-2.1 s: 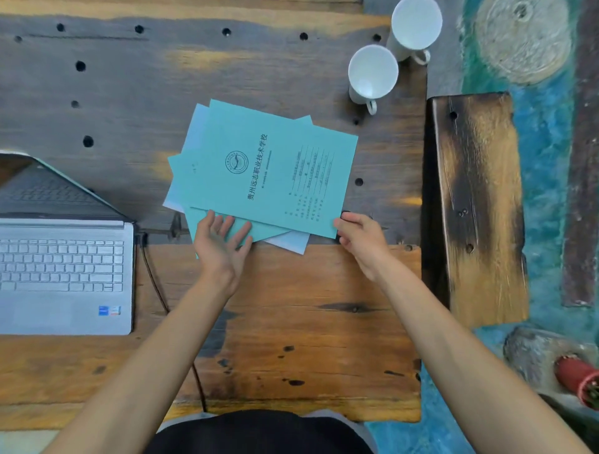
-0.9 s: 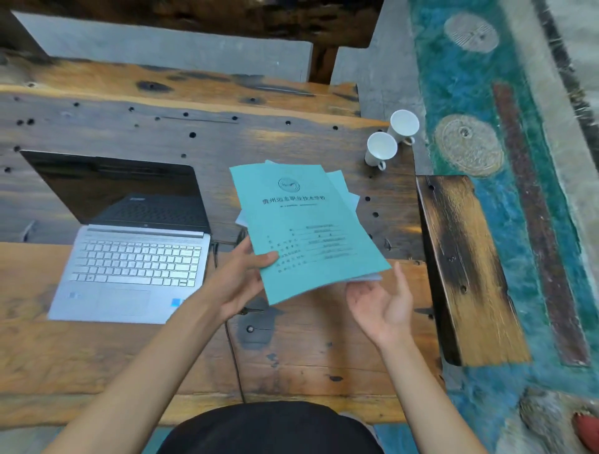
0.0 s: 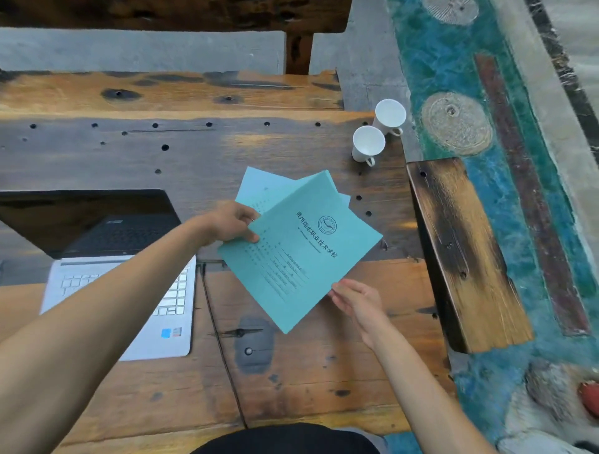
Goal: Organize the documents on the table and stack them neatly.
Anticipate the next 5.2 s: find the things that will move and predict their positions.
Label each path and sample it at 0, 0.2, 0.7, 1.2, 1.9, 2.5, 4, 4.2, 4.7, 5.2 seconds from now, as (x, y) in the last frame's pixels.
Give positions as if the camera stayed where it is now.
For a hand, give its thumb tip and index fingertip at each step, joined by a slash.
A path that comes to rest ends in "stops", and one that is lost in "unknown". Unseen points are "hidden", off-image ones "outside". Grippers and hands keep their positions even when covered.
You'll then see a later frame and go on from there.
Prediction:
teal booklet: (299, 251) (297, 235) (294, 221) (293, 223) (304, 228) (289, 219) (307, 220) (314, 247) (304, 342) (296, 349)
teal booklet: hidden hidden hidden hidden hidden (285, 229) (300, 183) (313, 216) (304, 322) (296, 330)
light blue booklet: (273, 195) (273, 195) (273, 195) (273, 195) (273, 195) (273, 195) (302, 169) (317, 207) (305, 323) (302, 330)
left hand: (255, 238)/(263, 229) (259, 214)/(271, 210) (255, 198)/(261, 193) (268, 202)/(262, 188) (264, 229)/(255, 229) (293, 260)/(286, 265) (281, 240)/(277, 214) (274, 270)/(274, 240) (250, 355)/(247, 320) (243, 359)/(251, 322)
right hand: (333, 288)/(331, 283) (318, 276)/(316, 273) (311, 260)/(312, 257) (344, 238)/(346, 239) (344, 223)/(359, 208) (286, 175)/(283, 170) (338, 184)/(335, 161) (359, 227)/(350, 209) (357, 340)/(354, 317) (346, 353)/(343, 335)

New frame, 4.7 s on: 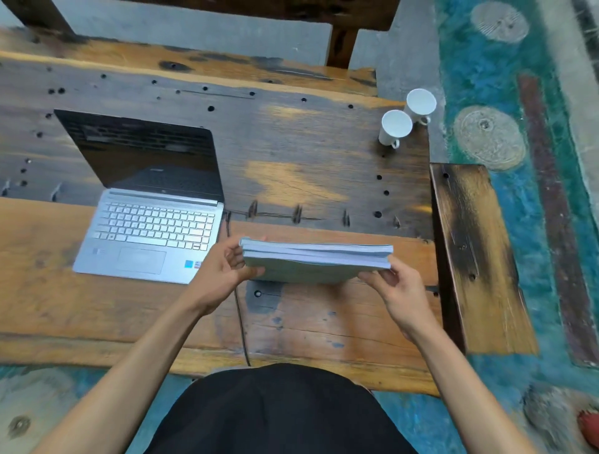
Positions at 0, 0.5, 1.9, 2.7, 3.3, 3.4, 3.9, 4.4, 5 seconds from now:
teal booklet: (314, 269) (305, 280) (303, 275) (304, 272) (305, 265) (305, 264) (305, 274) (312, 251) (296, 258)
teal booklet: (315, 253) (307, 264) (304, 256) (305, 256) (306, 241) (306, 236) (306, 254) hidden hidden
light blue booklet: (317, 247) (313, 258) (307, 249) (305, 248) (307, 233) (307, 228) (307, 246) hidden hidden
left hand: (265, 272)/(266, 242) (257, 281)/(269, 248) (250, 278)/(259, 256) (249, 279)/(249, 262) (250, 278)/(246, 269) (252, 275)/(250, 263) (247, 281)/(249, 268) (255, 259)/(259, 242) (258, 250)/(262, 248)
right hand: (360, 276)/(361, 254) (348, 290)/(348, 274) (359, 278)/(358, 263) (354, 280)/(354, 270) (350, 280)/(353, 268) (350, 280)/(353, 267) (353, 286)/(354, 271) (359, 268)/(359, 253) (335, 256)/(335, 255)

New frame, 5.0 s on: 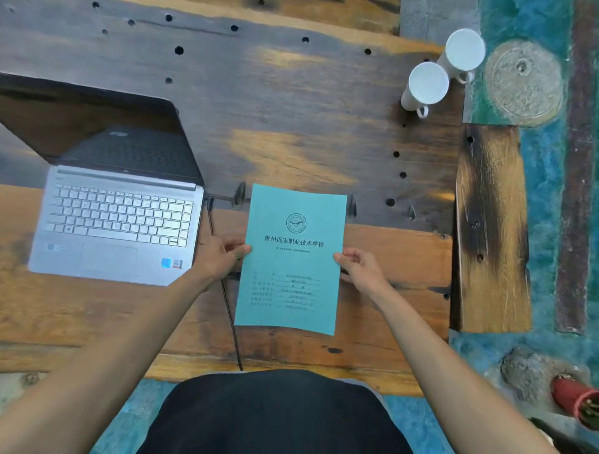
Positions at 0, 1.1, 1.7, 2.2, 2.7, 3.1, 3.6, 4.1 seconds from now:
left hand: (246, 248)/(251, 244) (276, 268)/(274, 226) (330, 314)/(330, 264) (353, 340)/(328, 291) (346, 379)/(317, 339) (405, 396)/(381, 348) (465, 249)/(446, 204) (454, 133)/(429, 115)
right hand: (336, 257)/(336, 257) (339, 263)/(357, 245) (379, 313)/(412, 274) (375, 328)/(386, 275) (368, 363)/(375, 306) (451, 389)/(459, 334) (533, 247)/(542, 211) (496, 106)/(496, 93)

